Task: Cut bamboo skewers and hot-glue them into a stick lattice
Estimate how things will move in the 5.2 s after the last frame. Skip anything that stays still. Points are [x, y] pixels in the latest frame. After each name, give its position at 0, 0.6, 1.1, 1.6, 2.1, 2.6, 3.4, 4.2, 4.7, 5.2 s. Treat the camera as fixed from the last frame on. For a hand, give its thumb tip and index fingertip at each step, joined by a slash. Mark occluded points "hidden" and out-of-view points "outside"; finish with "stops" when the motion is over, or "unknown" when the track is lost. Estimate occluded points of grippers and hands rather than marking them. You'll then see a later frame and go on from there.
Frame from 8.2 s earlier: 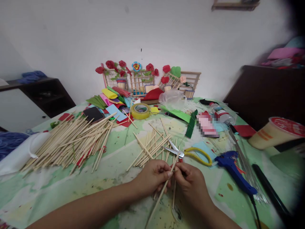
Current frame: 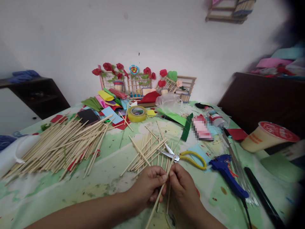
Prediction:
bamboo skewer: [161, 190] [157, 194] [150, 186] [146, 180] [143, 178] [144, 179] [147, 182] [146, 184] [148, 182] [146, 181]
scissors with red and yellow handles: [177, 158] [177, 158] [177, 159] [181, 154] [173, 158] [171, 164] [175, 161] [175, 163] [175, 162] [178, 160]
left hand: [170, 175]/[166, 182] [167, 173]/[167, 179] [161, 162]/[162, 167] [153, 155]/[155, 158] [150, 151]/[152, 155] [155, 156]/[155, 161] [158, 156]/[159, 162] [157, 156]/[159, 161] [156, 155]/[157, 161] [156, 156]/[156, 160]

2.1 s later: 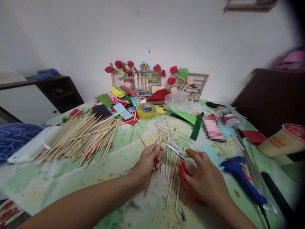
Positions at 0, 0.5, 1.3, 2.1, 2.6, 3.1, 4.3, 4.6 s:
bamboo skewer: [153, 172] [155, 173] [158, 176] [157, 177] [158, 176] [157, 174] [165, 194] [164, 186]
scissors with red and yellow handles: [183, 155] [181, 161] [185, 158] [185, 160] [185, 159] [188, 157] stops
left hand: [160, 147]/[162, 151] [166, 152]/[165, 156] [168, 152]/[170, 158] [168, 152]/[169, 157] [167, 151]/[168, 156] [167, 152]/[166, 156] [182, 173]/[178, 177] [174, 163]/[175, 167]
right hand: [184, 167]/[185, 151] [178, 174]/[181, 155] [181, 167]/[186, 153] [181, 170]/[185, 154] [182, 169]/[185, 155] [192, 165]/[194, 147] [194, 162]/[196, 172] [191, 164]/[187, 164]

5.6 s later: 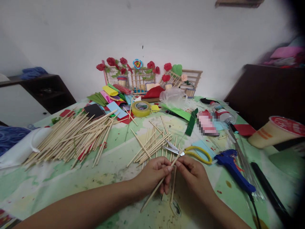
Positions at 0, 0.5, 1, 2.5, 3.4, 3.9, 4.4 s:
bamboo skewer: [161, 182] [163, 186] [162, 183] [137, 147] [137, 149] [136, 154] [142, 159]
left hand: [175, 167]/[172, 170] [174, 169]/[172, 174] [173, 166]/[171, 172] [145, 130]/[146, 129] [145, 129]/[145, 133] [148, 132]/[149, 135] [156, 138]/[155, 143]
right hand: [177, 162]/[177, 171] [176, 164]/[176, 173] [175, 163]/[174, 170] [195, 150]/[194, 150] [188, 160]/[192, 154] [186, 157]/[187, 147] [160, 134]/[158, 137]

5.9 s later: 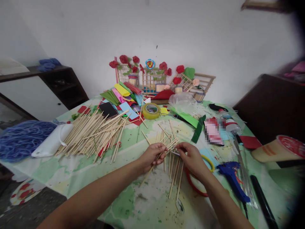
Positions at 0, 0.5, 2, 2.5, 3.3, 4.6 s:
bamboo skewer: [153, 167] [153, 163] [154, 148] [147, 129] stops
scissors with red and yellow handles: [193, 170] [188, 159] [184, 137] [185, 149] [179, 154] [178, 156]
left hand: [167, 146]/[167, 149] [166, 145]/[165, 146] [164, 145]/[163, 146] [153, 129]/[153, 133] stops
right hand: [178, 147]/[175, 148] [204, 180]/[198, 159] [177, 143]/[182, 143] [177, 156]/[185, 145] [179, 161]/[183, 150] [179, 163]/[181, 151]

